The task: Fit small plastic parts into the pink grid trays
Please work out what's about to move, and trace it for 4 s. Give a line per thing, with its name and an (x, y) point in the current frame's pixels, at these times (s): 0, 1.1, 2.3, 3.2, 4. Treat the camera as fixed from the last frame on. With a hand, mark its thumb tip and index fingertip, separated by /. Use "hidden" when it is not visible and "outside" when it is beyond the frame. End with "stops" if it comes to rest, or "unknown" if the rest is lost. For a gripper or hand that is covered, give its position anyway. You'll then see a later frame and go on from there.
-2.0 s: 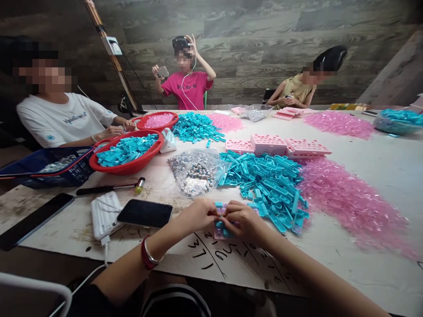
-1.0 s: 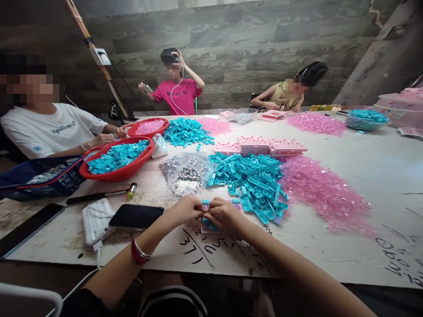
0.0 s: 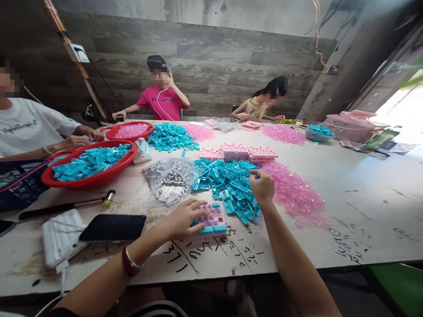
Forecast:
pink grid tray with blue keys: (208, 219) (208, 220) (188, 230) stops
small blue plastic keycap: hidden hidden hidden (225, 184) (200, 203)
small silver metal part: hidden hidden hidden (170, 184) (198, 201)
left hand: (205, 226)/(211, 215) (207, 224)/(207, 216) (161, 194)/(165, 195) (168, 191)/(173, 190) (200, 206)/(201, 202)
right hand: (255, 176)/(250, 172) (227, 183)/(220, 179) (232, 178)/(228, 174) (226, 182)/(221, 176) (204, 205)/(200, 201)

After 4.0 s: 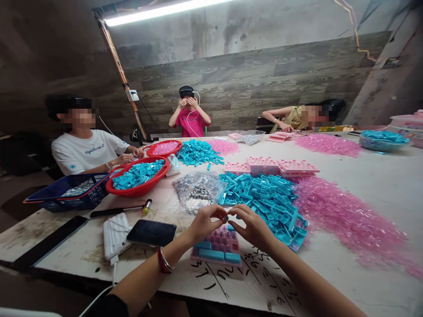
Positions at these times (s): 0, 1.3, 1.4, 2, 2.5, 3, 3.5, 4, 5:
pink grid tray with blue keys: (217, 244) (217, 244) (217, 244) (216, 243) (215, 243) (215, 242) (212, 239) stops
small blue plastic keycap: (227, 217) (229, 220) (229, 221) hidden hidden hidden (242, 215) (233, 218) (224, 230)
left hand: (228, 220)/(228, 217) (231, 226)/(231, 220) (230, 225)/(231, 219) (221, 231)/(228, 226) (222, 231)/(227, 226) (222, 231)/(227, 226) (219, 226)/(224, 222) (217, 223)/(225, 217) (222, 232)/(223, 229)
right hand: (231, 221)/(227, 216) (233, 225)/(231, 224) (234, 225)/(233, 224) (241, 246)/(238, 244) (236, 244)/(236, 243) (238, 243)/(237, 244) (244, 221)/(239, 213) (231, 221)/(231, 217) (226, 236)/(226, 235)

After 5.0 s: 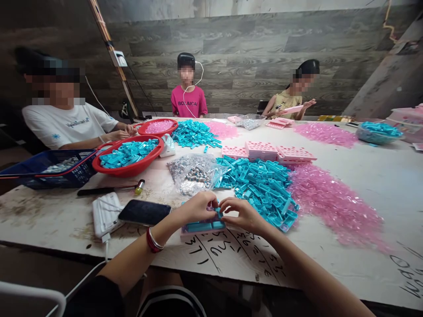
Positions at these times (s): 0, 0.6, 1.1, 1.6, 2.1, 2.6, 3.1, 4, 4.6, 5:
pink grid tray with blue keys: (204, 220) (204, 220) (203, 219) (203, 218) (201, 219) (200, 219) (201, 219) (202, 216) (210, 223) (212, 225)
left hand: (217, 213)/(218, 211) (216, 212)/(216, 213) (217, 212)/(217, 211) (216, 211)/(215, 212) (217, 210)/(216, 212) (215, 211)/(212, 213) (216, 212)/(213, 212) (220, 233)/(222, 199) (224, 243)/(222, 203) (223, 244)/(216, 211)
right hand: (221, 218)/(221, 216) (223, 218)/(219, 222) (223, 219)/(217, 222) (224, 218)/(218, 221) (218, 219)/(219, 217) (219, 217)/(220, 219) (218, 217)/(218, 219) (217, 217)/(218, 218) (217, 235)/(229, 245) (217, 238)/(223, 243)

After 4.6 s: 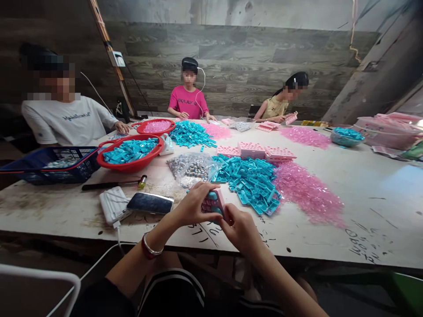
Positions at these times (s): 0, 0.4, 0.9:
left hand: (223, 219)/(220, 190) (222, 219)/(216, 197) (225, 220)/(216, 199)

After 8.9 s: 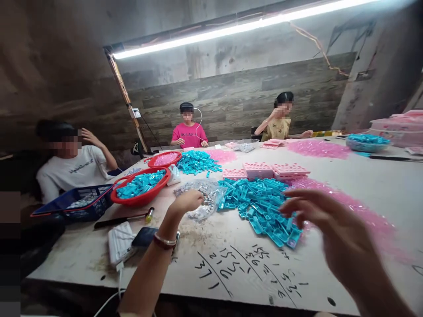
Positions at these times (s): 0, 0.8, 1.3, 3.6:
empty pink grid tray: (258, 166) (258, 166) (258, 166) (248, 170)
left hand: (202, 199)/(202, 206) (201, 209)/(206, 204) (200, 205)/(203, 205) (201, 213)/(206, 208)
right hand: (277, 211)/(264, 203) (239, 252)/(233, 241) (263, 222)/(259, 217) (249, 185)/(253, 163)

